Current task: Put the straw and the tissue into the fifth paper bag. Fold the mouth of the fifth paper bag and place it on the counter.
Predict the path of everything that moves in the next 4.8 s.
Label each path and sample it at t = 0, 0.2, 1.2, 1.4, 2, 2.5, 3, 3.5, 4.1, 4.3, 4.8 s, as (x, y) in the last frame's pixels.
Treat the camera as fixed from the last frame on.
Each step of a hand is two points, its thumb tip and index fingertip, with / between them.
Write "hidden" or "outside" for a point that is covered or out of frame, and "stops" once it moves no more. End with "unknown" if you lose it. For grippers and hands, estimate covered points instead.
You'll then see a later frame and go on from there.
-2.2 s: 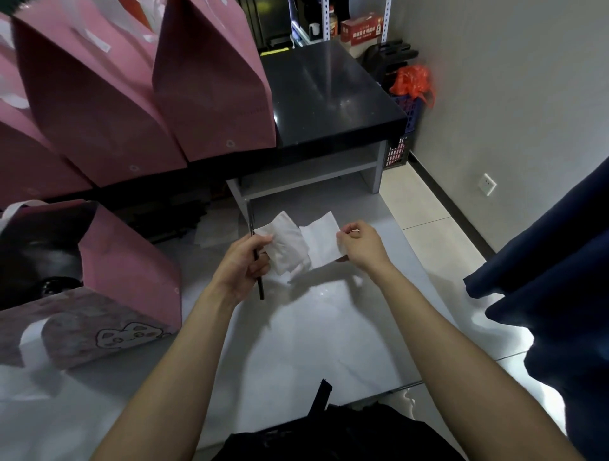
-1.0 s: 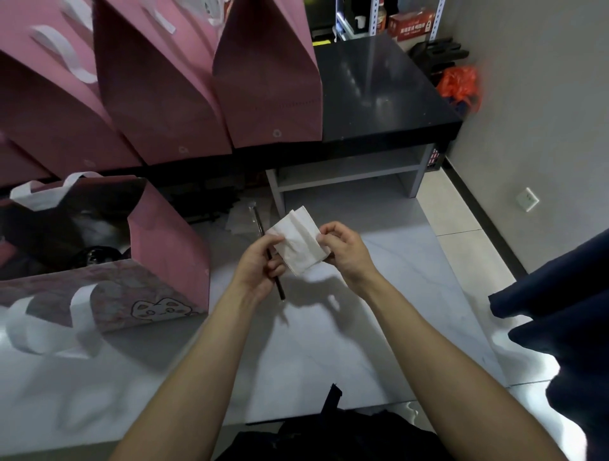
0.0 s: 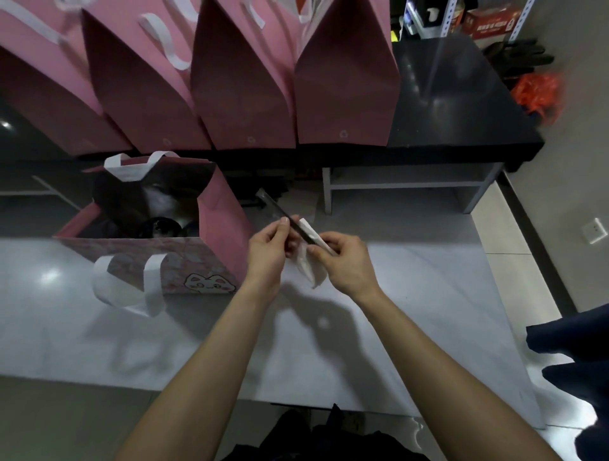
black wrapped straw: (291, 222) (279, 173) (134, 197) (131, 199) (122, 209) (122, 209) hidden hidden hidden hidden hidden
white tissue: (313, 253) (292, 205) (169, 199) hidden hidden hidden hidden hidden hidden hidden hidden
pink cat-print paper bag with white handles: (162, 233) (162, 233) (177, 245) (177, 239) (184, 247) (185, 232) (183, 234) (181, 245) (183, 245) (183, 246) (186, 249)
left hand: (285, 223)/(299, 226) (253, 200)/(259, 191) (106, 256)/(110, 171) (107, 244)/(109, 169) (77, 264)/(84, 193) (100, 242)/(128, 208) (101, 236)/(114, 214) (110, 226)/(114, 206) (116, 215)/(103, 200) (118, 218)/(111, 206) (125, 214)/(123, 209)
right hand: (311, 247)/(307, 243) (302, 205)/(299, 197) (183, 188)/(177, 184) (189, 197)/(189, 183) (189, 247)/(221, 217) (198, 235)/(213, 204) (188, 224)/(216, 206) (198, 218)/(198, 199) (220, 217)/(188, 206) (207, 219)/(194, 209) (193, 215)/(195, 212)

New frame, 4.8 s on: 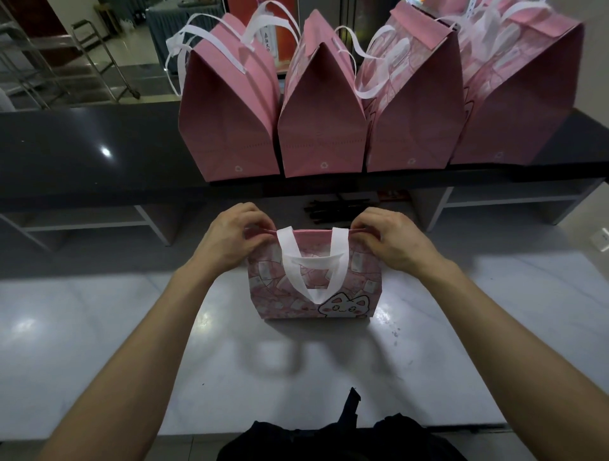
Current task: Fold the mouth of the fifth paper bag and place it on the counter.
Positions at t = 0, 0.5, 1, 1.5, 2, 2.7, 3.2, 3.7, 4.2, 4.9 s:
pink cat-print paper bag with white handles: (315, 273) (315, 274) (318, 274) (318, 273) (320, 277) (320, 278) (317, 274) (318, 275) (316, 272) (305, 288)
left hand: (271, 238)/(271, 233) (252, 244)/(255, 238) (248, 244)/(257, 236) (310, 236)/(304, 218) (311, 245)/(307, 239) (297, 249)/(296, 244) (280, 251)/(278, 234) (252, 242)/(273, 229) (266, 227)/(253, 215) (280, 370)/(266, 287)
right hand: (354, 234)/(353, 232) (365, 237)/(365, 235) (377, 235)/(369, 233) (320, 232)/(324, 216) (322, 240)/(327, 242) (333, 242)/(331, 244) (351, 246)/(351, 234) (365, 237)/(359, 230) (381, 197)/(355, 221) (320, 353)/(339, 282)

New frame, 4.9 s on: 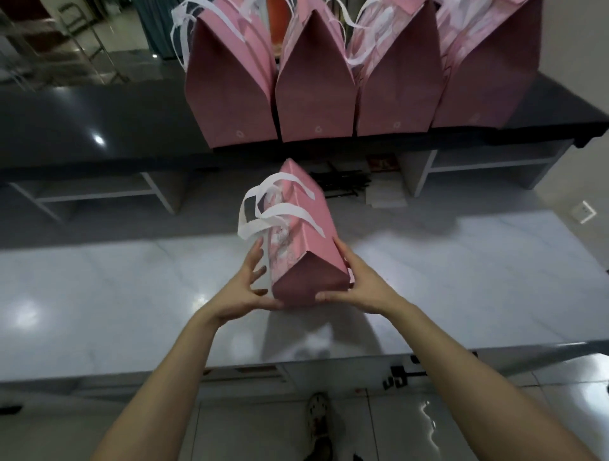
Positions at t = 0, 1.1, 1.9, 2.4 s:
pink cat-print paper bag with white handles: (303, 240) (76, 165) (129, 94) (155, 85)
left hand: (282, 309)/(267, 241) (86, 246)/(10, 162) (125, 142)/(88, 73) (152, 129)/(117, 64)
right hand: (317, 292)/(332, 235) (118, 242)/(130, 158) (194, 196)/(216, 164) (212, 231)/(228, 207)

